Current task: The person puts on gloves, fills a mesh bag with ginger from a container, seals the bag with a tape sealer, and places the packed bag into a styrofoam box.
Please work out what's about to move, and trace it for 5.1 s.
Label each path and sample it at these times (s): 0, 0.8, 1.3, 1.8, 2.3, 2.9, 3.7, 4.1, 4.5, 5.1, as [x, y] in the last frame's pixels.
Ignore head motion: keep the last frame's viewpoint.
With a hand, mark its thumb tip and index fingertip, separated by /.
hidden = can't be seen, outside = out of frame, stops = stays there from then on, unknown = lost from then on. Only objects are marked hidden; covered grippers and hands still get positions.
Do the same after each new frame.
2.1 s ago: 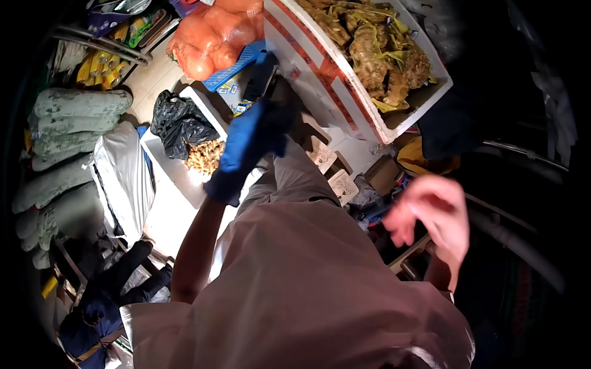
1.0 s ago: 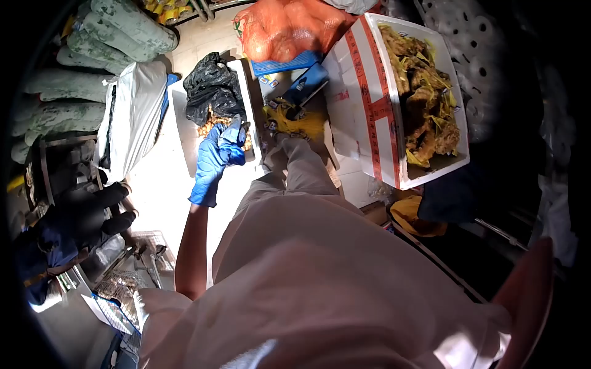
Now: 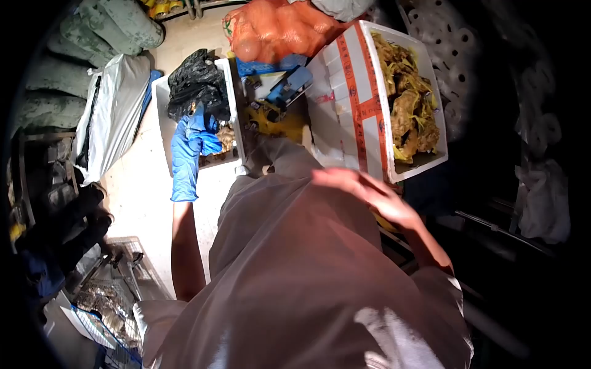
blue rubber glove: [209, 142] [224, 124] [224, 140] [218, 153] [218, 139] [216, 127] [228, 131] [232, 129] [230, 130] [215, 131]
left hand: [201, 127]/[210, 124] [207, 129]/[213, 122] [213, 128]/[217, 119] [208, 149]/[205, 141] [212, 142]/[210, 141] [208, 139]/[204, 142] [223, 134]/[222, 136] [233, 132]/[230, 132] [226, 134]/[227, 134] [228, 136]/[223, 131]
right hand: [341, 216]/[319, 193] [357, 281]/[350, 274] unknown

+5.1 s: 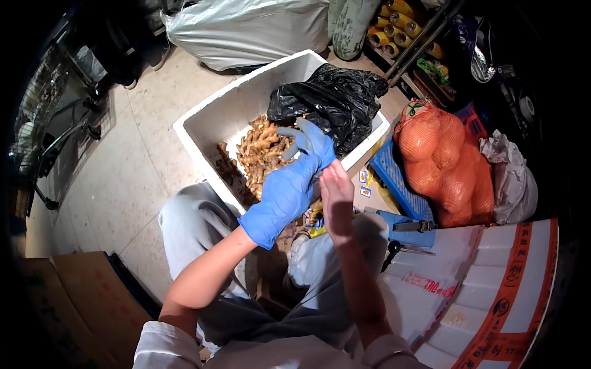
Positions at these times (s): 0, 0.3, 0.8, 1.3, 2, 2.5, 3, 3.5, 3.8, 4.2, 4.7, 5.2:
blue rubber glove: [312, 143] [330, 151] [309, 167] [301, 168] [307, 146] [305, 146] [304, 149] [311, 147] [300, 141] [298, 145] [298, 156] [297, 170]
left hand: [314, 177]/[323, 158] [324, 183]/[332, 164] [327, 183]/[332, 171] [327, 192]/[332, 178] [317, 171]/[322, 152] [315, 171]/[317, 157] [313, 183]/[322, 157] [299, 135]/[292, 138] [284, 132]/[281, 139] [281, 127]/[275, 136] [296, 175]/[290, 166] [294, 187]/[291, 187]
right hand: [328, 171]/[323, 159] [338, 174]/[340, 144] [325, 173]/[319, 164] [323, 171]/[310, 171] [321, 131]/[306, 129] [317, 129]/[299, 128] [322, 136]/[299, 135] [308, 127]/[292, 126] [290, 141]/[285, 134] [285, 141]/[280, 134] [289, 184]/[289, 184] [282, 181]/[284, 177]

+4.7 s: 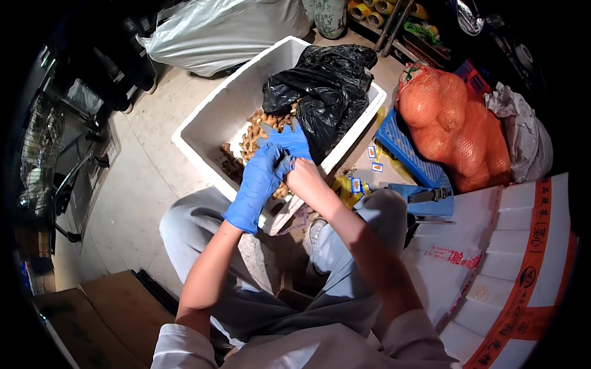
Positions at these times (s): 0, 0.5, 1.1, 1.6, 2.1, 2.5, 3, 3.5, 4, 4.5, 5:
blue rubber glove: [290, 143] [293, 158] [305, 125] [320, 137] [332, 116] [326, 122] [318, 117] [295, 135] [297, 143] [317, 146] [315, 144]
left hand: [290, 163]/[283, 155] [290, 175]/[288, 176] [298, 155]/[294, 153] [321, 175]/[318, 170] [333, 172]/[332, 167] [343, 184]/[339, 179] [301, 147]/[295, 152] [274, 129]/[270, 135] [261, 119]/[270, 114] [294, 146]/[296, 133] [297, 145]/[298, 137]
right hand: [287, 172]/[287, 172] [282, 171]/[284, 167] [312, 114]/[293, 103] [335, 112]/[314, 103] [362, 89]/[335, 67] [362, 91]/[321, 74] [286, 117]/[303, 71] [264, 146]/[248, 97] [280, 136]/[264, 91] [337, 99]/[272, 99] [329, 100]/[268, 103]

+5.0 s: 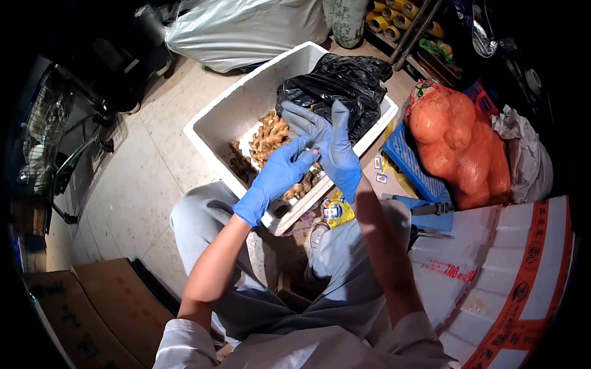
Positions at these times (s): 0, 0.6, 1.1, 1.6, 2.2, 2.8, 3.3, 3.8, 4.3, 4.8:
blue rubber glove: [334, 149] [327, 140] [342, 135] [325, 136] [354, 127] [336, 146] [341, 142] [333, 146] [328, 158] [335, 155]
left hand: [317, 148]/[317, 141] [311, 137]/[304, 134] [335, 170]/[327, 163] [341, 181]/[334, 179] [333, 163]/[347, 168] [359, 215]/[360, 209] [310, 139]/[308, 126] [311, 136]/[311, 128] [314, 157]/[315, 155] [311, 139]/[309, 131]
right hand: [354, 109]/[293, 105] [312, 116]/[320, 85] [324, 112]/[338, 96] [316, 117]/[316, 107] [400, 95]/[347, 61] [374, 93]/[310, 76] [371, 103]/[305, 83] [285, 161]/[311, 85] [289, 169]/[289, 117] [348, 114]/[310, 90]

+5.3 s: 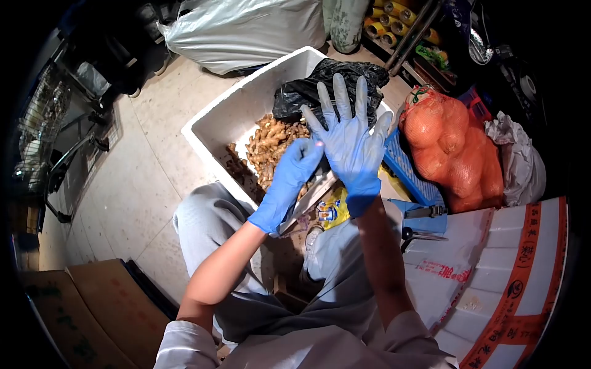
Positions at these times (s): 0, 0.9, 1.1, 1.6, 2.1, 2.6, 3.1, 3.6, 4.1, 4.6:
blue rubber glove: [351, 146] [341, 153] [343, 155] [335, 153] [342, 151] [348, 151] [348, 159] [343, 147] [350, 146] [362, 138]
left hand: [319, 146]/[323, 143] [341, 178]/[337, 169] [330, 170]/[328, 167] [326, 173]/[324, 169] [337, 202]/[356, 190] [315, 139]/[311, 118] [331, 154]/[317, 122] [326, 149]/[313, 125] [349, 190]/[342, 192] [328, 157]/[332, 145]
right hand: [392, 112]/[360, 79] [314, 133]/[325, 138] [320, 136]/[335, 140] [311, 137]/[323, 138] [329, 127]/[331, 114] [376, 111]/[327, 89] [374, 113]/[330, 88] [337, 112]/[336, 94] [333, 111]/[332, 106] [396, 107]/[365, 79]

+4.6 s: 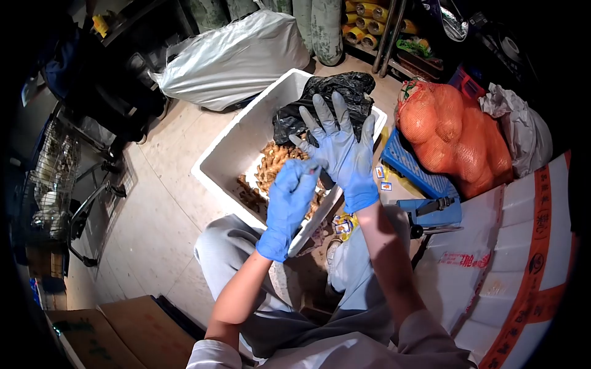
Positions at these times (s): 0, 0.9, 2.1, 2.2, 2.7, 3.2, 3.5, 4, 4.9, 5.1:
yellow mesh bags with labels: [344, 223] [344, 223] [344, 223] [344, 223] [344, 223] [344, 223] [344, 223] [344, 223] [344, 223] [386, 197]
left hand: [316, 176]/[318, 165] [223, 153]/[262, 124] [255, 150]/[250, 139] [256, 146]/[231, 131] [306, 172]/[250, 122] [303, 175]/[247, 122] [304, 173]/[252, 124] [292, 153]/[299, 142] [302, 151]/[309, 153] [299, 154]/[303, 155]
right hand: [371, 115]/[334, 97] [276, 187]/[283, 181] [250, 257]/[247, 252] [250, 240]/[257, 232] [306, 158]/[298, 162] [319, 162]/[307, 161] [307, 162]/[292, 164] [404, 173]/[395, 166] [372, 215]/[373, 214] [369, 205]/[376, 203]

